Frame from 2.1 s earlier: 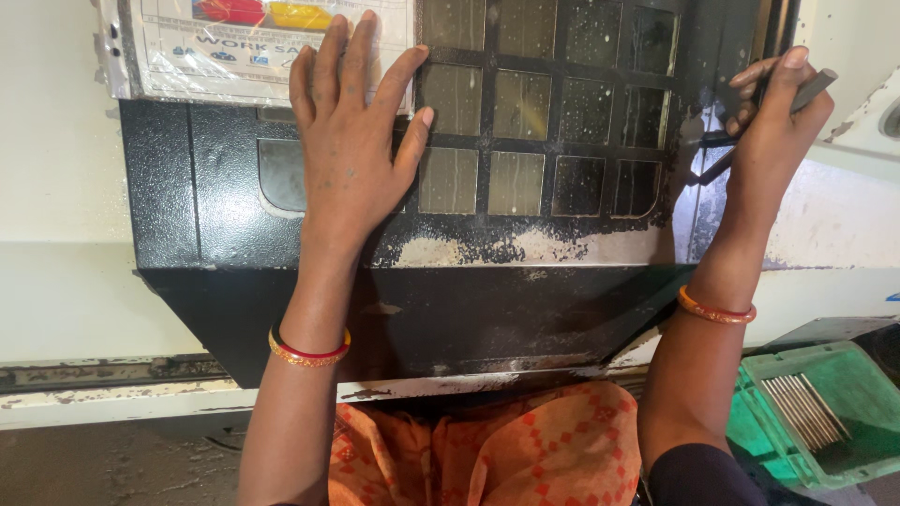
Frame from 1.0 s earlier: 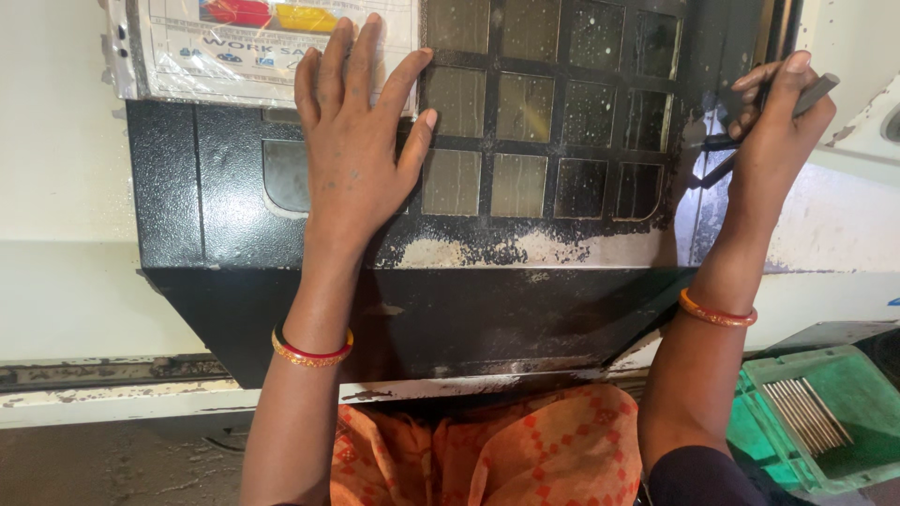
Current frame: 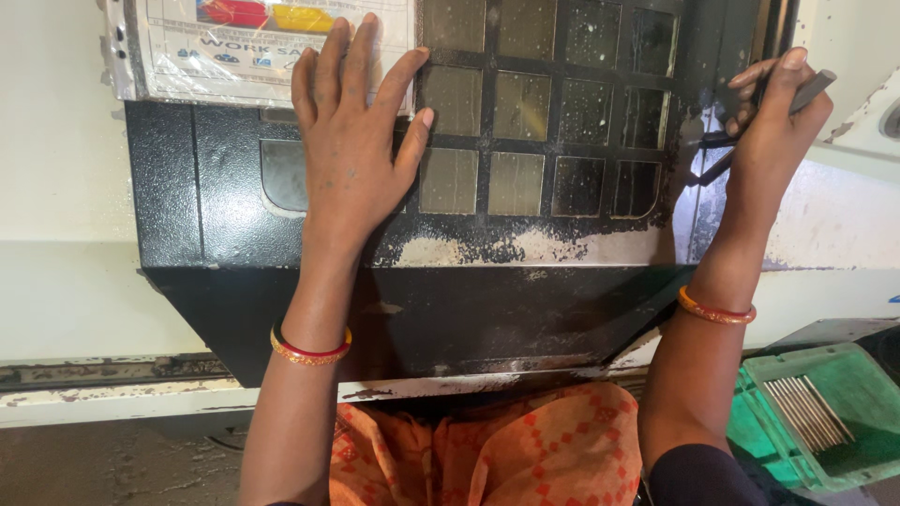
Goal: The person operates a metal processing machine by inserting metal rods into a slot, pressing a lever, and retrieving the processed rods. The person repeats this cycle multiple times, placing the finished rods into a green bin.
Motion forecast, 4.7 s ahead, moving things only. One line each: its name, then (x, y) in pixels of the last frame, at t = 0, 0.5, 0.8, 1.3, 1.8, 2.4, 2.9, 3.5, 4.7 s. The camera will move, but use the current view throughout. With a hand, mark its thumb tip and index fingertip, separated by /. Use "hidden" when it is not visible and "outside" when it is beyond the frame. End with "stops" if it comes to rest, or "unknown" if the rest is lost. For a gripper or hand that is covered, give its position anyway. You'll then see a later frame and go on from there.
black sliding machine door with grid window: (485, 143) (485, 143) (485, 143) (485, 143) (485, 143) (490, 143) (419, 135) (103, 118) (124, 123)
metal rod: (792, 105) (792, 106) (793, 105) (793, 105) (786, 104) (782, 108) (709, 125) (518, 197) (437, 66)
left hand: (426, 110)/(420, 55) (426, 110)/(420, 55) (426, 111)/(420, 56) (426, 111)/(420, 57) (426, 111)/(420, 56) (427, 108)/(424, 56) (338, 103)/(337, 53) (361, 35)/outside (292, 51)/outside
right hand: (802, 60)/(748, 94) (803, 62)/(747, 95) (804, 60)/(748, 96) (804, 62)/(746, 96) (801, 58)/(754, 82) (794, 53)/(743, 86) (726, 70)/(671, 98) (532, 121)/(472, 125) (422, 47)/(419, 71)

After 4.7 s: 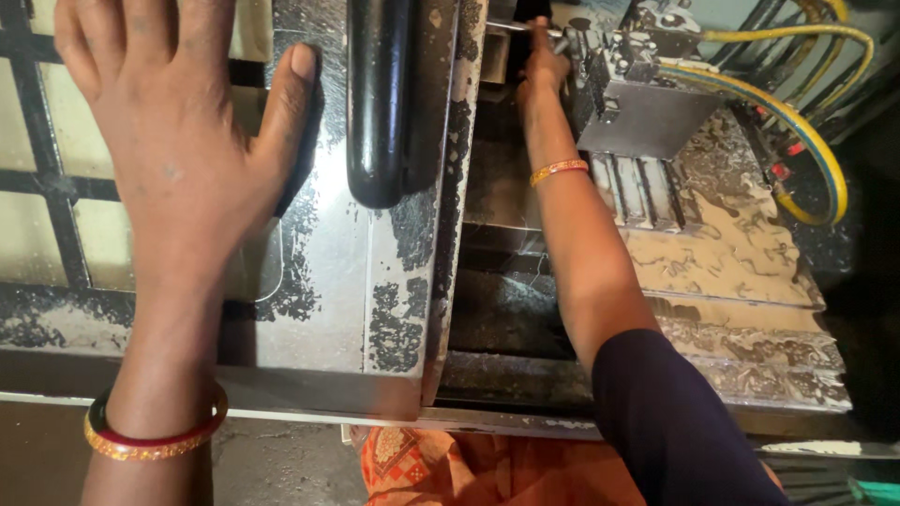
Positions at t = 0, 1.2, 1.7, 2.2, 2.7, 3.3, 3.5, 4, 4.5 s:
black sliding machine door with grid window: (56, 190) (53, 195) (65, 191) (66, 190) (67, 193) (64, 184) (65, 183) outside outside
metal rod: (557, 38) (548, 16) (521, 35) (510, 36) (508, 36) (505, 39) (504, 38) (509, 37) (513, 38)
metal rod: (508, 25) (520, 40) (555, 54) (542, 49) (542, 50) (542, 52) (542, 52) (545, 52) (525, 79)
left hand: (280, 89)/outside (279, 90)/outside (282, 86)/(231, 3) (279, 86)/outside (282, 87)/outside (286, 83)/outside (283, 81)/outside (281, 70)/outside (265, 56)/outside
right hand: (541, 12)/(532, 43) (579, 20)/(554, 5) (566, 19)/(542, 31) (536, 24)/(517, 39) (533, 22)/(521, 39) (529, 27)/(520, 41) (529, 28)/(518, 45) (535, 25)/(519, 34) (512, 31)/(508, 54)

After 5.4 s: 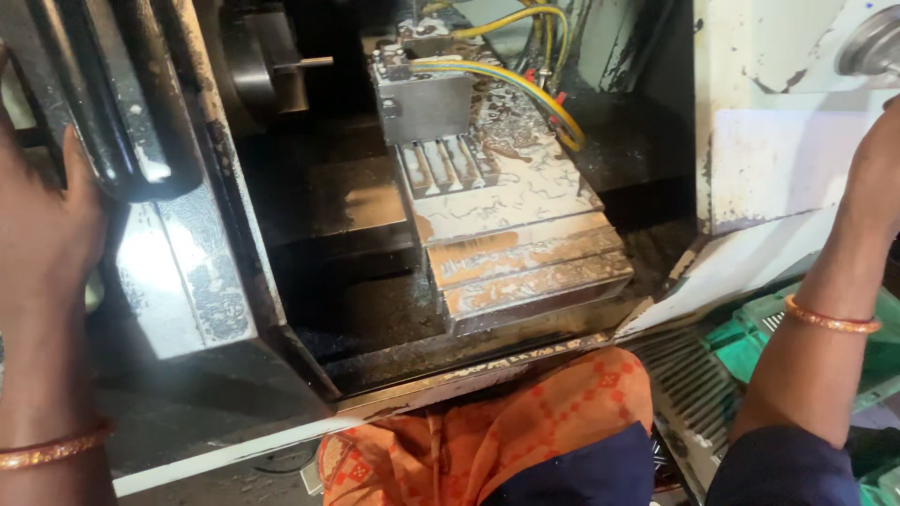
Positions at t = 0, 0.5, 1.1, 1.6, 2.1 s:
black sliding machine door with grid window: (112, 239) (78, 231) (212, 200) (369, 179) (402, 174)
metal rod: (638, 96) (889, 105) (882, 236) (782, 337) (768, 344)
left hand: (82, 138)/(2, 65) (195, 145)/(126, 71) (470, 115)/(441, 39) (607, 124)/(615, 57) (645, 130)/(654, 66)
right hand: outside/(875, 74) (882, 99)/(867, 100) (872, 238)/(886, 242) (752, 337)/(762, 330) (756, 341)/(741, 315)

